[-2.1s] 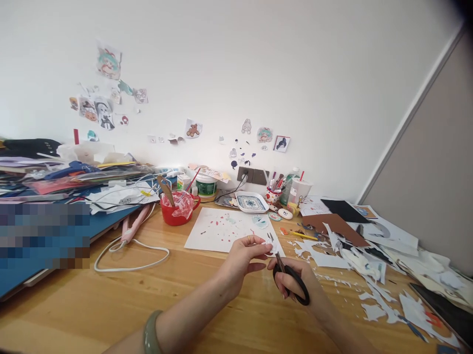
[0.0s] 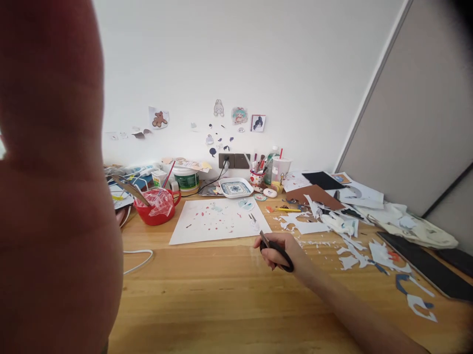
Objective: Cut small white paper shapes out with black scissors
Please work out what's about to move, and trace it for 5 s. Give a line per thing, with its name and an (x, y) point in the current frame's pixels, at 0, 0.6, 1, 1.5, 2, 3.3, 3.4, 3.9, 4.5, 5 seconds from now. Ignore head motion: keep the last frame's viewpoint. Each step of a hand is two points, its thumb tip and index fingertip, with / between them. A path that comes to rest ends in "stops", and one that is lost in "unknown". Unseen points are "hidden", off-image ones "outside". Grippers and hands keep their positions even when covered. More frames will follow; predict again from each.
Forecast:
right hand: (264, 252)/(257, 250) (264, 253)/(259, 250) (265, 253)/(259, 249) (267, 255)/(260, 253) (266, 258)/(261, 255) (267, 257)/(261, 256) stops

